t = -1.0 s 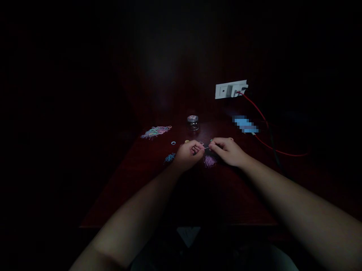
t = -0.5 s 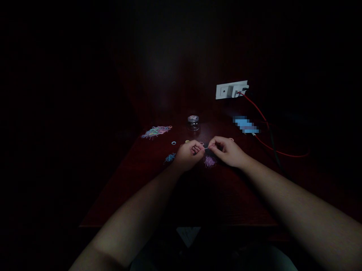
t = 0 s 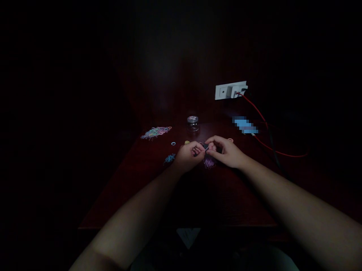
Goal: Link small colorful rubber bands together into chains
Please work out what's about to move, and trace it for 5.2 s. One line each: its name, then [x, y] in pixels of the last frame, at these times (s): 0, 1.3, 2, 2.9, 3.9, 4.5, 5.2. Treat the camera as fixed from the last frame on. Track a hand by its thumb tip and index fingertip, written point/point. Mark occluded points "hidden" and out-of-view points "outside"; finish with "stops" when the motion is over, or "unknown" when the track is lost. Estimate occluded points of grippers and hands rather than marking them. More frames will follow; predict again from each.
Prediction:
left hand: [205, 153]/[204, 152] [205, 155]/[205, 154] [205, 152]/[203, 145] [207, 156]/[206, 155] [205, 155]/[205, 157] [205, 157]/[206, 158] [200, 162]/[204, 160]
right hand: [207, 151]/[205, 145] [209, 149]/[210, 149] [211, 149]/[211, 150] [213, 146]/[213, 148] [212, 153]/[211, 155] [211, 154]/[208, 155] [217, 156]/[214, 157]

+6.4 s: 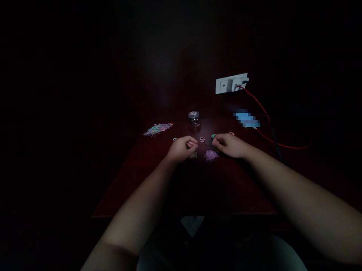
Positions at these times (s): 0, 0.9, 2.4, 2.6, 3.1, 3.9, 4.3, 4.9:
small pastel rubber band: hidden hidden [201, 145] [203, 146] [200, 137] [209, 143] stops
left hand: [196, 146]/[196, 143] [163, 139]/[158, 136] [197, 145]/[196, 142] [198, 147]/[198, 143] [198, 136]/[197, 134] [205, 145]/[207, 144] stops
right hand: [215, 146]/[214, 147] [214, 143]/[214, 146] [206, 148]/[205, 149] [207, 147]/[207, 149] [221, 150]/[221, 151] [215, 145]/[214, 145] stops

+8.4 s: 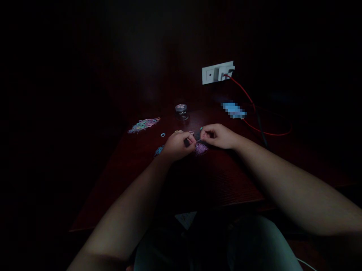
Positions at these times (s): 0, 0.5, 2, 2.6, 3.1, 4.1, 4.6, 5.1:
left hand: [194, 144]/[194, 145] [192, 144]/[195, 142] [192, 150]/[194, 148] [198, 152]/[199, 148] [197, 151]/[198, 147] [144, 135]/[143, 134] stops
right hand: [203, 140]/[203, 141] [206, 141]/[204, 141] [208, 145]/[205, 144] [207, 148]/[204, 147] [208, 148]/[205, 148] [209, 139]/[205, 138] [206, 138]/[205, 138] [205, 138]/[204, 138]

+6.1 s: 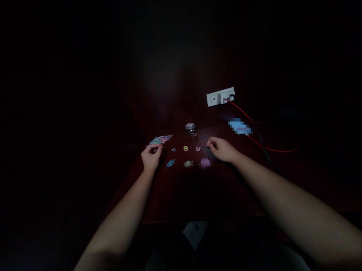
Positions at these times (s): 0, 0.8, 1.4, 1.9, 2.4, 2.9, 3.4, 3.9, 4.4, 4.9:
small pale blue-green rubber band: [161, 145] [203, 153] [204, 154] stops
left hand: [161, 147]/[160, 146] [200, 154]/[199, 153] [200, 155]/[200, 152] [202, 158]/[203, 156] [202, 158]/[203, 159] [203, 159]/[204, 159] [202, 158]/[203, 159] [203, 158]/[202, 154] [200, 157]/[203, 155] [200, 156]/[202, 156]
right hand: [211, 147]/[208, 147] [206, 154]/[206, 154] [209, 154]/[208, 155] [210, 156]/[209, 156] [217, 142]/[214, 143] [206, 158]/[205, 157] stops

